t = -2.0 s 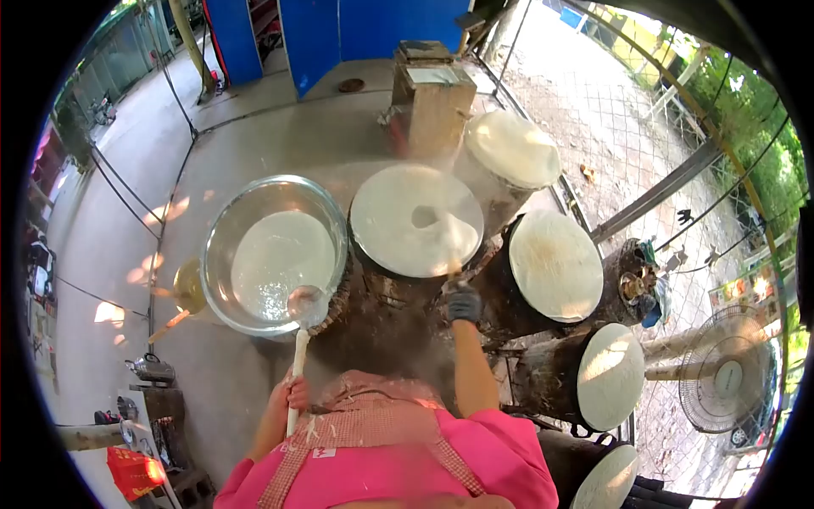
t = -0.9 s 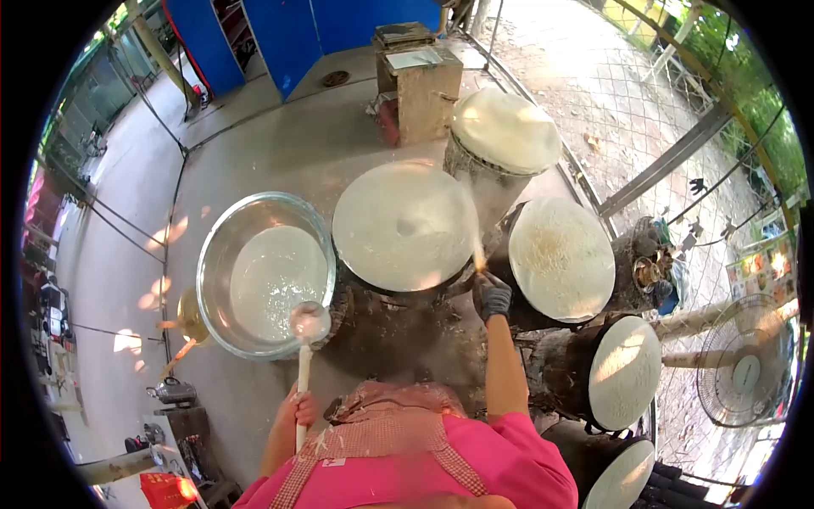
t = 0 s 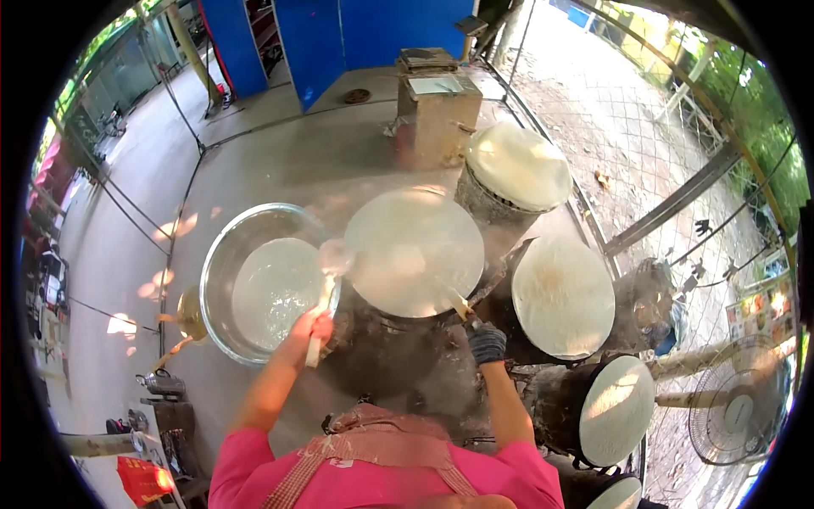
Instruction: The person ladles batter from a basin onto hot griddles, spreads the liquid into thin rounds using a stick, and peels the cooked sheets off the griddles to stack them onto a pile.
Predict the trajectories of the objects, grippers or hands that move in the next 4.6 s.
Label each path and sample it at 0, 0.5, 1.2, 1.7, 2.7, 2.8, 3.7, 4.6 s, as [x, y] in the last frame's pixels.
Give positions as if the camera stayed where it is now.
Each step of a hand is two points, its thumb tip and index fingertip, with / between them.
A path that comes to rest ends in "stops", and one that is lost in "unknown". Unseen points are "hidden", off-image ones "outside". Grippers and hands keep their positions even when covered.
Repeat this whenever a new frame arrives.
metal ladle with pale handle: [327, 293] [338, 308] [409, 394] [405, 396] [404, 384] [395, 379] [392, 331] [262, 334]
long flat wooden spreading stick: [452, 296] [419, 314] [483, 346] [509, 322] [673, 192] [658, 189] [617, 143] [389, 226]
thin round cooked sheet with browned centre: [563, 296] [563, 296] [563, 296] [568, 297] [679, 272] [678, 276] [534, 146] [522, 164]
left hand: [324, 313]/[323, 317] [343, 328]/[339, 334] [395, 404]/[398, 409] [391, 410]/[400, 406] [390, 401]/[380, 409] [382, 398]/[371, 405] [389, 352]/[388, 355] [268, 356]/[276, 351]
right hand: [476, 324]/[482, 328] [434, 369]/[440, 360] [500, 409]/[515, 401] [551, 351]/[553, 339] [702, 263]/[702, 264] [695, 250]/[695, 251] [579, 168]/[577, 170] [411, 231]/[415, 226]

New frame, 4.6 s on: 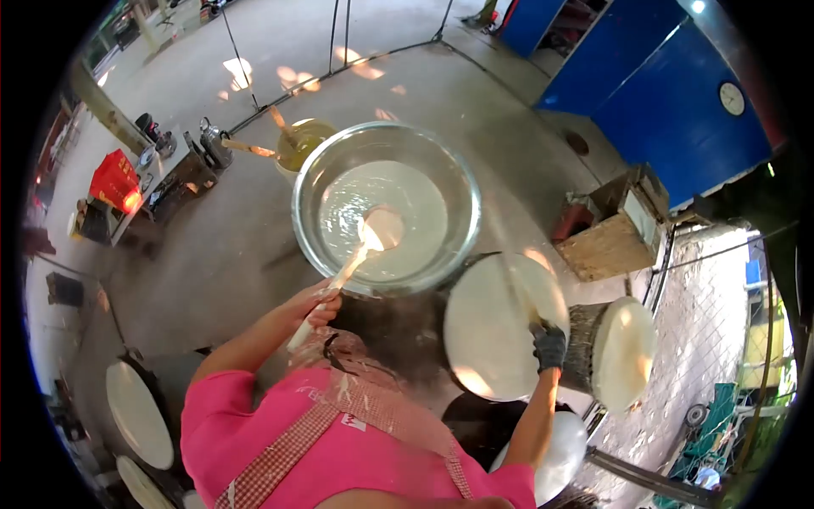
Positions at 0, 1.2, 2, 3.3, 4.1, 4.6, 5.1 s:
metal ladle with pale handle: [352, 263] [263, 39] [364, 375] [560, 448] [516, 424] [514, 427] [481, 432]
long flat wooden spreading stick: [525, 300] [458, 137] [382, 413] [555, 484] [538, 503] [548, 467] [544, 477]
left hand: [336, 286]/[347, 289] [239, 101]/[262, 83] [359, 375]/[344, 375] [544, 450]/[567, 442] [487, 425]/[510, 414] [481, 434]/[503, 420] [446, 454]/[469, 430]
right hand: [535, 326]/[538, 324] [446, 273]/[459, 270] [376, 467]/[378, 463] [519, 506]/[513, 505] [509, 504]/[512, 501] [519, 498]/[515, 496] outside/[528, 505]

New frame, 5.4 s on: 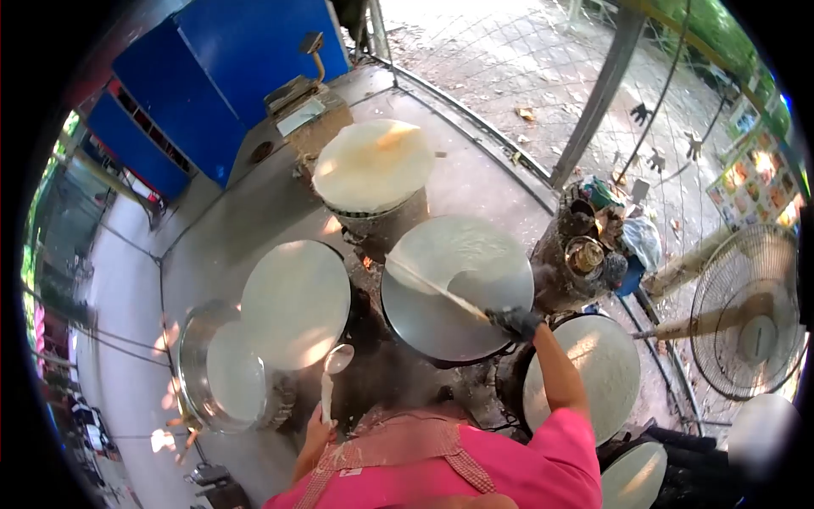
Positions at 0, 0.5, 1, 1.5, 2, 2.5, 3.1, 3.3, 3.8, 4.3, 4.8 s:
metal ladle with pale handle: [327, 388] [325, 404] [308, 412] [266, 430] [270, 434] [304, 431] [339, 429] [338, 432] [314, 415] [324, 379] [407, 347]
long flat wooden spreading stick: [445, 293] [446, 315] [478, 356] [405, 366] [467, 380] [471, 371] [514, 343] [524, 315] [458, 345] [491, 341] [457, 354]
left hand: [335, 422]/[327, 401] [334, 439]/[324, 417] [312, 447]/[304, 424] [253, 461]/[265, 437] [263, 456]/[263, 464] [291, 454]/[304, 443] [324, 454]/[332, 443] [326, 456]/[335, 447] [302, 436]/[296, 442] [318, 392]/[308, 400] [406, 354]/[401, 359]
right hand: [495, 316]/[491, 313] [505, 324]/[507, 324] [528, 378]/[526, 376] [411, 415]/[419, 408] [455, 408]/[461, 403] [467, 390]/[473, 389] [507, 373]/[509, 373] [519, 332]/[519, 335] [471, 383]/[480, 381] [504, 374]/[507, 369] [473, 407]/[475, 404]

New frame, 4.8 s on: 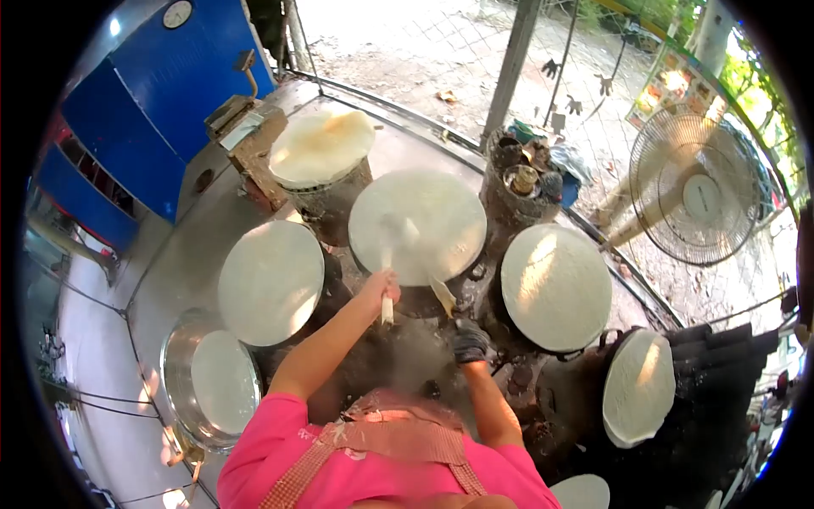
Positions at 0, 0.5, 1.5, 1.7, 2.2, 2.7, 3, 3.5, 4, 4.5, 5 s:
metal ladle with pale handle: [387, 265] [347, 331] [427, 425] [467, 436] [521, 405] [547, 389] [555, 433] [561, 507] [502, 487] [249, 468] [228, 434]
long flat wooden spreading stick: [432, 276] [432, 304] [525, 415] [584, 428] [604, 387] [760, 426] hidden outside outside [368, 405] [227, 408]
thin round pale cooked sheet: [637, 387] [637, 387] [637, 387] [637, 387] [640, 388] [706, 398] outside outside stops
left hand: [388, 272]/[384, 278] [339, 342]/[352, 340] [410, 436]/[399, 444] [450, 442]/[439, 450] [507, 407]/[499, 406] [532, 391]/[525, 386] [543, 432]/[534, 429] [549, 504]/outside [485, 486]/[479, 491] [255, 478]/[254, 479] [231, 435]/[233, 436]
right hand: [463, 322]/[464, 322] [450, 382]/[464, 371] [512, 482]/[517, 478] [553, 480]/[561, 480] [617, 435]/[622, 426] [712, 453]/[709, 454] outside outside outside [413, 460]/[417, 460] [235, 401]/[237, 391]

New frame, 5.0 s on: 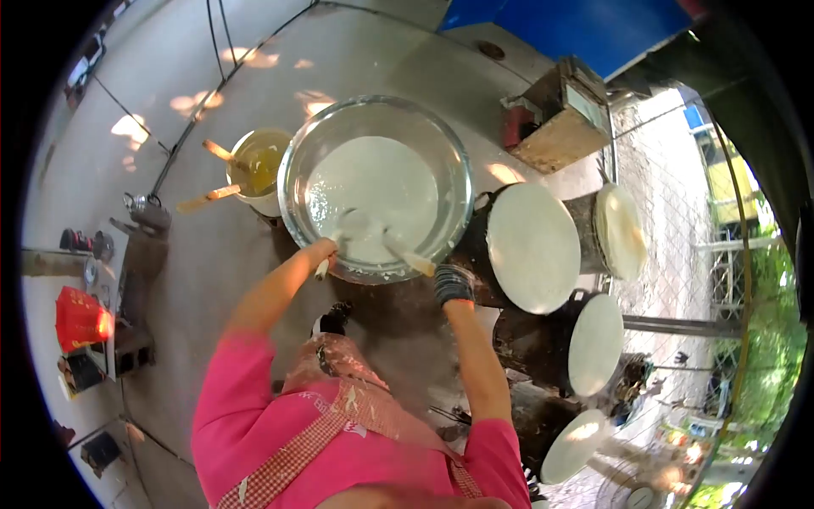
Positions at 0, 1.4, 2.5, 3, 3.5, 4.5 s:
metal ladle with pale handle: [338, 242] [572, 313] outside outside [560, 498] [560, 495]
long flat wooden spreading stick: [410, 257] [548, 348] outside outside outside outside
left hand: [340, 248]/[339, 250] [537, 333]/[533, 336] outside outside [559, 486]/[564, 493] [553, 493]/[562, 490]
right hand: [438, 275]/[449, 272] [510, 420]/[511, 413] outside outside outside outside

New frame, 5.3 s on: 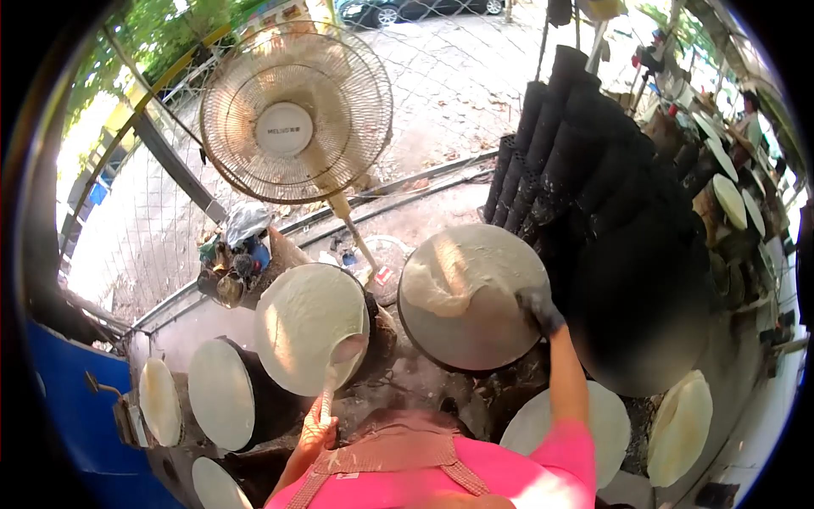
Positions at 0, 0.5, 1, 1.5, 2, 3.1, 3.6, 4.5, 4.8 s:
metal ladle with pale handle: [329, 386] [324, 401] [292, 396] [270, 414] [276, 422] [291, 404] [310, 389] [356, 396] [357, 450]
long flat wooden spreading stick: [499, 280] [480, 274] [498, 382] [447, 367] [429, 374] [514, 349] [502, 332] [445, 371] [476, 433]
left hand: [338, 420]/[325, 394] [334, 435]/[320, 410] [291, 427]/[289, 400] [266, 439]/[268, 417] [268, 445]/[282, 427] [285, 428]/[296, 415] [299, 406]/[302, 407] [360, 403]/[355, 408] [348, 454]/[332, 465]
right hand: [524, 307]/[516, 302] [518, 308]/[514, 304] [504, 449]/[508, 441] [433, 414]/[438, 416] [444, 405]/[451, 405] [491, 376]/[493, 374] [514, 365]/[521, 365] [451, 445]/[463, 441] [454, 500]/[466, 498]

